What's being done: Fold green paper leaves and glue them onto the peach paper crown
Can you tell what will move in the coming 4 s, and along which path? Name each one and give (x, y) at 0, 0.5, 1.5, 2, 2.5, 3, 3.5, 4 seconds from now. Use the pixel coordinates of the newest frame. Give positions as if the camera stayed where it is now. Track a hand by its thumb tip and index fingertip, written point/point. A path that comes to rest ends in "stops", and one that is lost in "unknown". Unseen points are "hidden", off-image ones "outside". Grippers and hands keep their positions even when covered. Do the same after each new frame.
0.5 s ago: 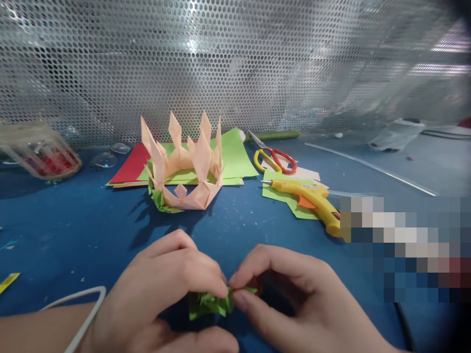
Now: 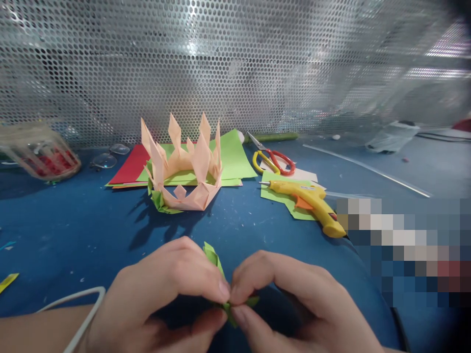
folded green paper leaf: (221, 279) (218, 267) (230, 256) (232, 252) (225, 257) (232, 247) (238, 238) (239, 242)
left hand: (204, 296)/(234, 304) (205, 294)/(232, 301) (217, 286)/(219, 293) (214, 273)/(226, 290) (206, 273)/(207, 286) (231, 274)/(219, 278) (241, 259)/(219, 278) (240, 265)/(218, 286)
right hand: (241, 306)/(235, 315) (236, 305)/(230, 306) (241, 294)/(237, 305) (235, 286)/(226, 293) (233, 296)/(211, 277) (235, 279)/(217, 271) (248, 266)/(228, 265) (249, 273)/(234, 281)

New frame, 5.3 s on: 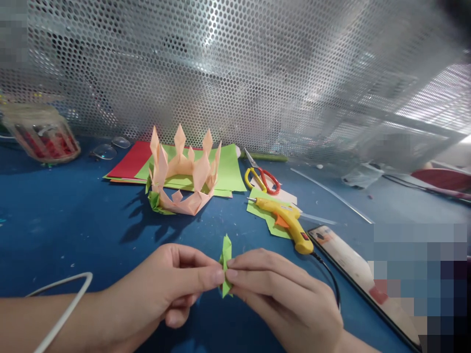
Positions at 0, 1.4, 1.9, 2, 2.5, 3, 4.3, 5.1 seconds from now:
folded green paper leaf: (226, 265) (232, 290) (234, 291) (231, 292) (232, 281) (215, 284) (217, 267) (216, 267)
left hand: (236, 270)/(216, 281) (225, 295)/(214, 302) (234, 296)/(218, 304) (234, 293)/(217, 303) (235, 292)/(241, 287) (220, 278)/(228, 289) (218, 281)/(220, 297) (216, 277)/(215, 297)
right hand: (235, 283)/(224, 285) (222, 316)/(211, 317) unknown

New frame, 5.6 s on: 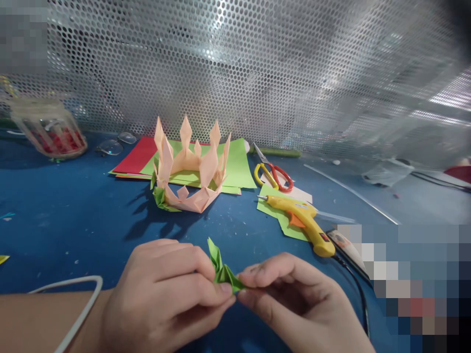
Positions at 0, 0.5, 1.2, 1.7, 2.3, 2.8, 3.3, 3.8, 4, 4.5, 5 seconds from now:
folded green paper leaf: (224, 273) (224, 277) (223, 272) (224, 269) (228, 266) (228, 264) (229, 270) (217, 246) (216, 253) (227, 246) (226, 243)
left hand: (222, 286)/(220, 306) (227, 293)/(224, 312) (226, 282)/(226, 302) (230, 286)/(234, 299) (223, 273)/(233, 297) (220, 272)/(231, 291) (220, 284)/(241, 244) (229, 265)/(220, 245) (229, 278)/(221, 257) (233, 247)/(220, 219) (233, 263)/(225, 236)
right hand: (242, 293)/(251, 287) (236, 302)/(253, 292) (234, 288)/(235, 262) (245, 280)/(256, 281) (247, 296)/(250, 297) (238, 281)/(238, 277) (251, 257)/(258, 259) (228, 277)/(238, 242) (233, 270)/(235, 270) (239, 276)/(231, 276) (237, 273)/(238, 278)

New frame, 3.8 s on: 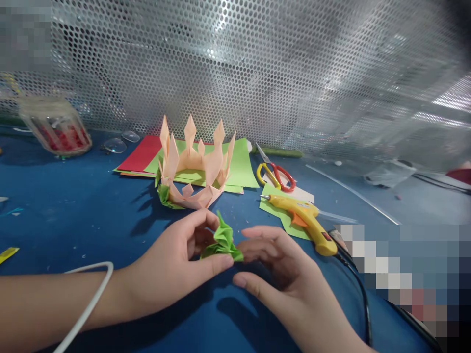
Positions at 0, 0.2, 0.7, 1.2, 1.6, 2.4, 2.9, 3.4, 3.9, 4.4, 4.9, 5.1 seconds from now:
folded green paper leaf: (223, 242) (222, 250) (233, 243) (232, 240) (232, 243) (236, 244) (233, 246) (220, 266) (223, 263) stops
left hand: (234, 261)/(226, 242) (234, 274)/(227, 253) (238, 243)/(224, 216) (239, 258)/(230, 233) (246, 271)/(240, 262) (233, 263)/(237, 266) (227, 257)/(235, 266) (230, 271)/(231, 275) (227, 275)/(232, 288) (223, 271)/(231, 287) (225, 272)/(232, 282) (224, 273)/(233, 283)
right hand: (234, 272)/(243, 239) (239, 266)/(241, 266) (244, 272)/(237, 271) (242, 269)/(244, 273) (247, 269)/(248, 275) (246, 272)/(243, 255) (246, 270)/(248, 277) (249, 269)/(243, 274) (249, 273)/(237, 279) (245, 271)/(234, 281) (244, 270)/(235, 274) (248, 269)/(236, 276)

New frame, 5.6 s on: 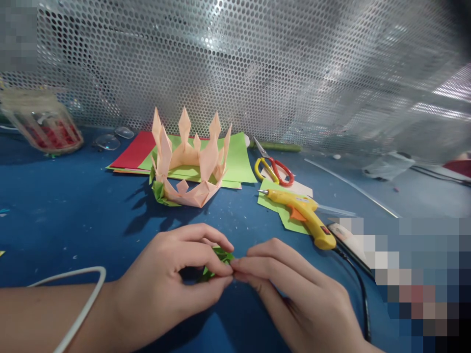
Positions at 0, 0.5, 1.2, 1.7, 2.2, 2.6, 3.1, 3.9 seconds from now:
folded green paper leaf: (220, 260) (219, 258) (218, 256) (219, 257) (220, 258) (221, 261) (236, 259) (231, 261)
left hand: (219, 269)/(231, 285) (217, 267)/(229, 282) (221, 269)/(224, 281) (217, 271)/(221, 288) (215, 269)/(219, 282) (219, 272)/(227, 277) (223, 257)/(239, 273) (219, 260)/(230, 279)
right hand: (247, 271)/(229, 275) (244, 267)/(233, 276) (242, 267)/(234, 279) (243, 267)/(236, 278) (235, 269)/(240, 279) (236, 264)/(241, 280) (233, 272)/(240, 289) (228, 281)/(239, 292)

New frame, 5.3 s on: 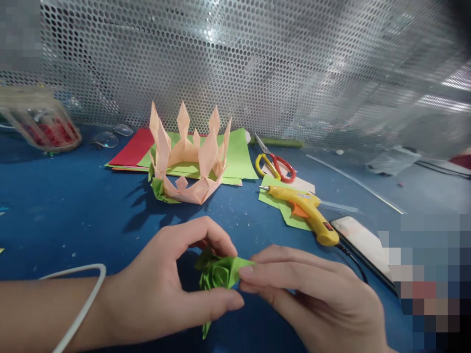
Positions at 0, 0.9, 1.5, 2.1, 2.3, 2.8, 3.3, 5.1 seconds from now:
folded green paper leaf: (219, 276) (218, 276) (219, 278) (217, 280) (217, 281) (216, 283) (228, 267) (223, 225)
left hand: (231, 294)/(231, 264) (232, 294)/(226, 269) (238, 302)/(229, 273) (240, 308)/(231, 274) (243, 316)/(236, 271) (236, 311)/(230, 283) (246, 319)/(248, 250) (222, 227)/(214, 218)
right hand: (249, 275)/(236, 281) (250, 281)/(244, 292) (246, 282)/(252, 298) (251, 281)/(273, 295) (251, 283)/(290, 315) (251, 286)/(271, 312) (262, 249)/(262, 263) (264, 283)/(254, 303)

